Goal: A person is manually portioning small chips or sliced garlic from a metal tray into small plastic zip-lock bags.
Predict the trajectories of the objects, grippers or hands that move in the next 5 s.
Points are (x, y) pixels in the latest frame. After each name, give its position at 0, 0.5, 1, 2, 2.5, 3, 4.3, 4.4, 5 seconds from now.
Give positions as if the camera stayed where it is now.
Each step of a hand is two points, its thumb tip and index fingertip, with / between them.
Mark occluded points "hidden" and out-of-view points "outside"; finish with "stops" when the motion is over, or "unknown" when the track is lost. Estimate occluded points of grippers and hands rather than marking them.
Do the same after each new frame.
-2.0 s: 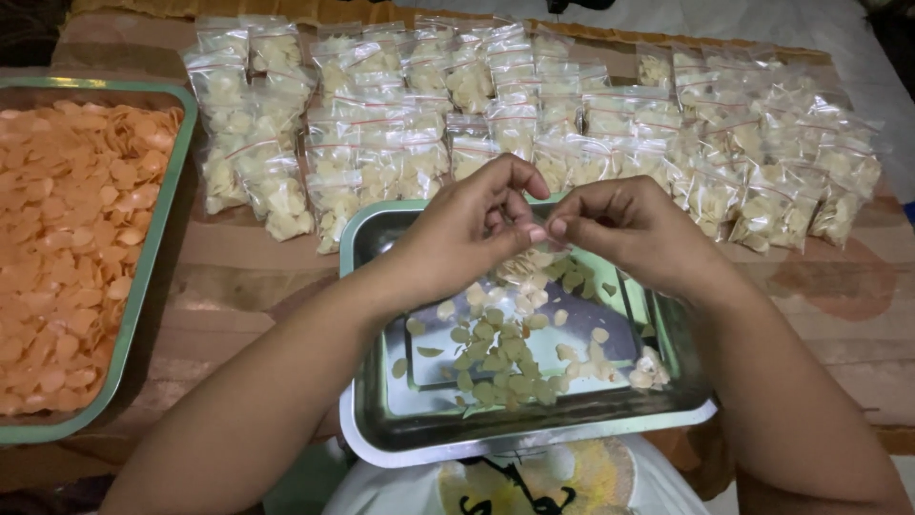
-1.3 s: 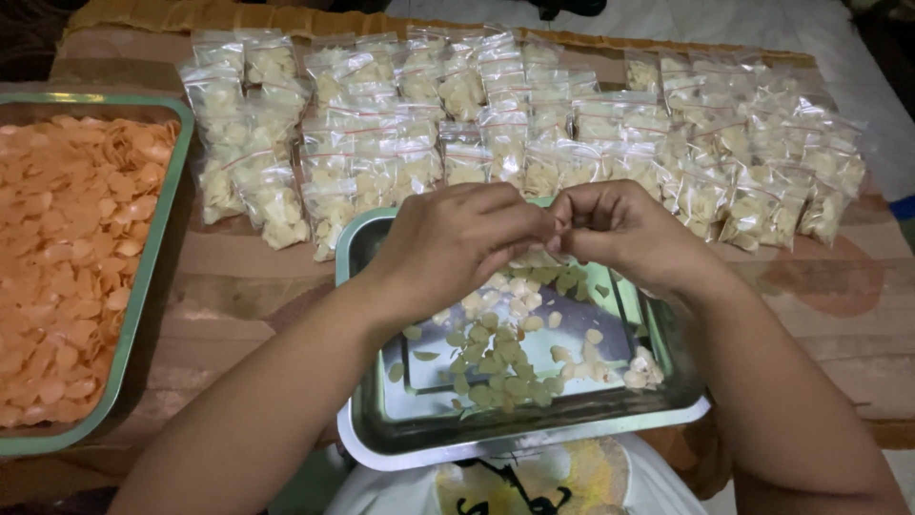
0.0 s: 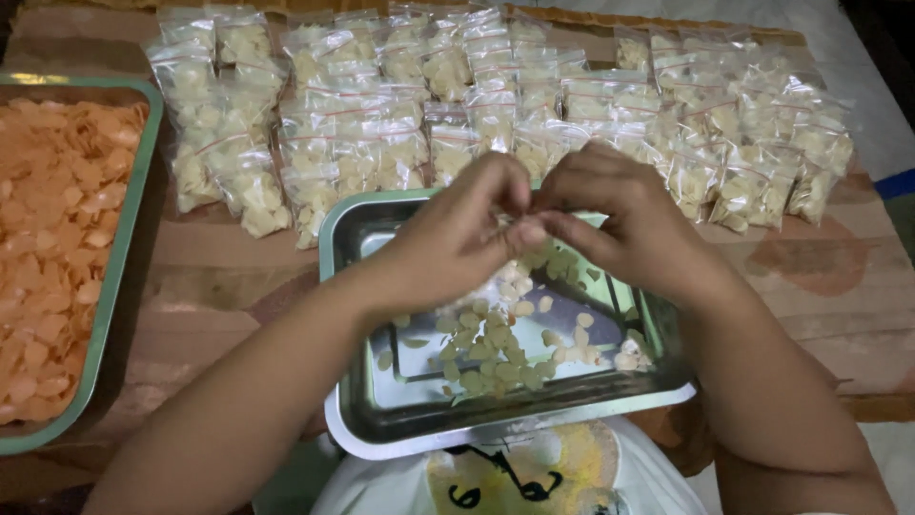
small clear zip-lock bag of pale chips: (515, 236) (511, 242) (470, 189) (472, 192) stops
left hand: (550, 230)/(529, 216) (532, 213)/(546, 242) (481, 136)/(515, 163) (485, 139)/(513, 168) stops
right hand: (533, 222)/(532, 221) (536, 199)/(533, 197) (546, 270)/(510, 272) (535, 272)/(513, 265) (544, 269)/(514, 257) (528, 256)/(506, 244) (591, 281)/(600, 276) (592, 283)/(597, 283) (551, 251)/(552, 240)

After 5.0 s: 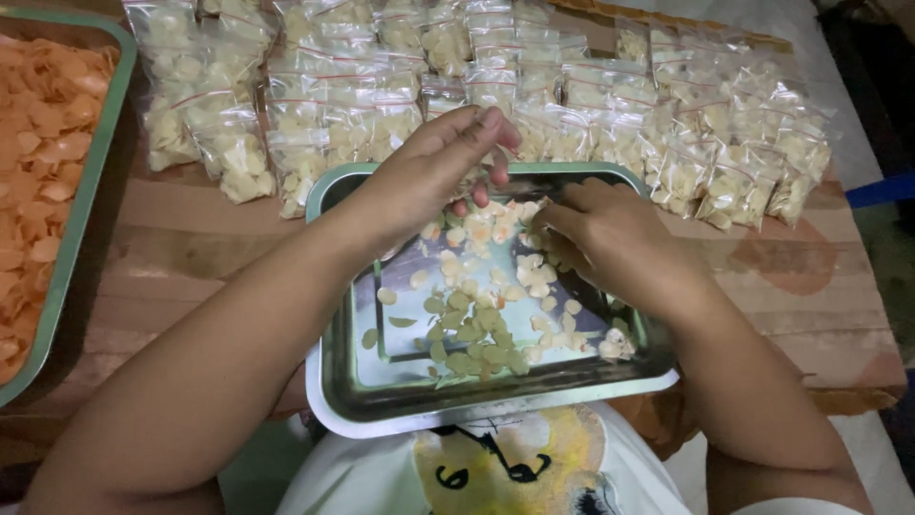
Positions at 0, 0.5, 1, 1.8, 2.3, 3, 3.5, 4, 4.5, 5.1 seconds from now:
handful of pale round chips: hidden hidden hidden hidden hidden hidden hidden (557, 276) (564, 286) (554, 321)
right hand: (544, 239)/(546, 228) (595, 231)/(555, 228) (591, 217)/(559, 204) (577, 246)/(533, 237) (555, 286)/(528, 262) (540, 301)/(534, 268) (553, 296)/(546, 278) (594, 288)/(554, 288) (585, 276)/(531, 255) (570, 314)/(525, 278)

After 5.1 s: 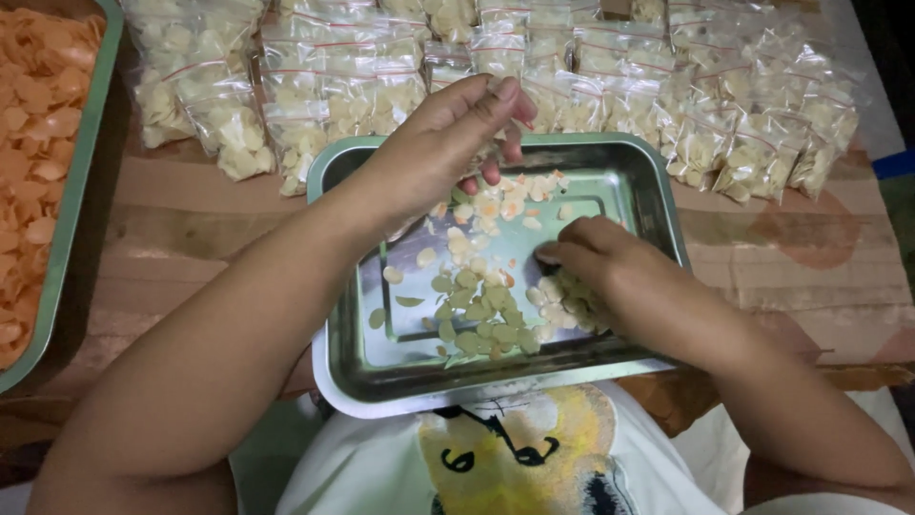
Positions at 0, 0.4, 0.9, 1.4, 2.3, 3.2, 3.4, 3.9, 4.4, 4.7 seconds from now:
small clear zip-lock bag of pale chips: (489, 145) (492, 145) (505, 170) (509, 212) (531, 236) (527, 231) (527, 231) (525, 228) (477, 114) (488, 121)
handful of pale round chips: (566, 298) (537, 336) (529, 323) (648, 155) (617, 157) (610, 162) (603, 161) (569, 197) hidden hidden
left hand: (510, 88)/(530, 124) (513, 89)/(531, 128) (525, 124)/(549, 146) (548, 161)/(565, 183) (571, 199)/(579, 216) (560, 200)/(571, 215) (563, 198)/(572, 216) (564, 201)/(575, 208) (437, 28)/(536, 55) (468, 45)/(546, 82)
right hand: (583, 289)/(536, 253) (527, 383)/(517, 341) (521, 335)/(527, 355) (656, 66)/(668, 119) (634, 28)/(642, 111) (637, 29)/(641, 115) (630, 34)/(637, 117) (642, 29)/(648, 117) (502, 211)/(524, 253) (560, 127)/(573, 127)

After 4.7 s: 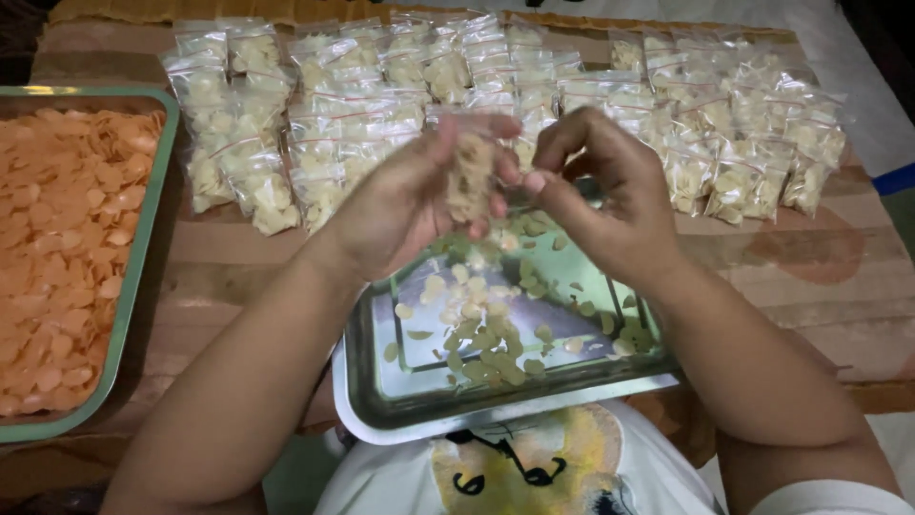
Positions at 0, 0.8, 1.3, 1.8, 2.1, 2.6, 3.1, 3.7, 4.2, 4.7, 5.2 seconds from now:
small clear zip-lock bag of pale chips: (472, 175) (486, 209) (498, 210) (582, 82) (613, 35) (622, 67) (871, 155) (640, 28) (606, 48) (596, 48) (604, 49)
left hand: (448, 119)/(520, 138) (505, 176)/(530, 165) (516, 224)/(534, 186) (478, 145)/(475, 120) (492, 163)/(494, 142) (497, 165)/(496, 143) (495, 167)/(500, 151) (494, 172)/(500, 163) (489, 172)/(496, 162) (493, 171)/(499, 162) (497, 175)/(501, 167)
right hand: (537, 174)/(548, 173) (505, 187)/(507, 179) (503, 185)/(507, 191) unknown

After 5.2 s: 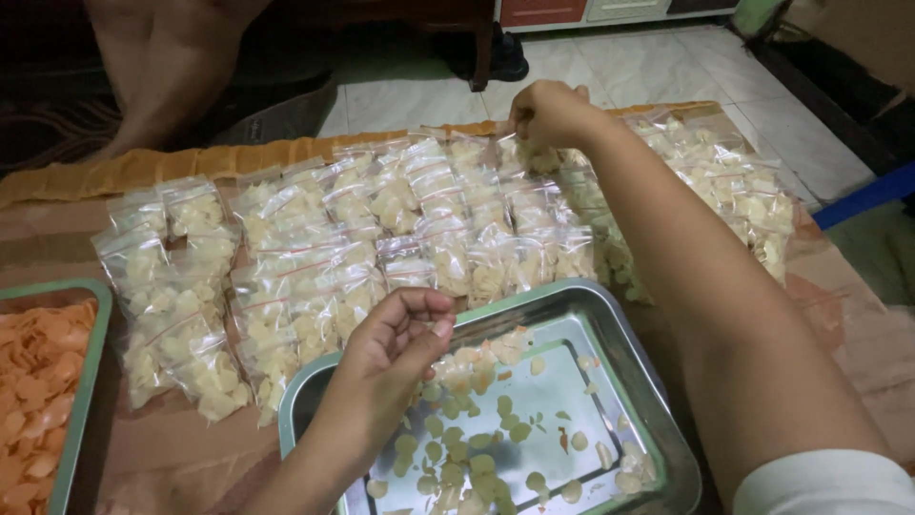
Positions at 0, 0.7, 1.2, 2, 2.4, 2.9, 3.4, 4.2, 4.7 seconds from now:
small clear zip-lock bag of pale chips: hidden (481, 280) (478, 403) (465, 433) (463, 419) (456, 427) (467, 407) (454, 414) (453, 396)
left hand: (449, 326)/(454, 311) (464, 345)/(445, 298) (489, 385)/(500, 390) (482, 394)/(490, 377) (469, 380)/(475, 363) (476, 387)/(484, 376) (463, 377)/(467, 374) (465, 378)/(468, 375) (474, 387)/(460, 367)
right hand: (545, 124)/(516, 140) (505, 241)/(503, 256) (504, 356)/(496, 363) (499, 381)/(500, 379) (497, 347)/(488, 360) (492, 377)/(496, 372) (496, 362)/(502, 363) (486, 380)/(486, 375) (502, 364)/(507, 366)

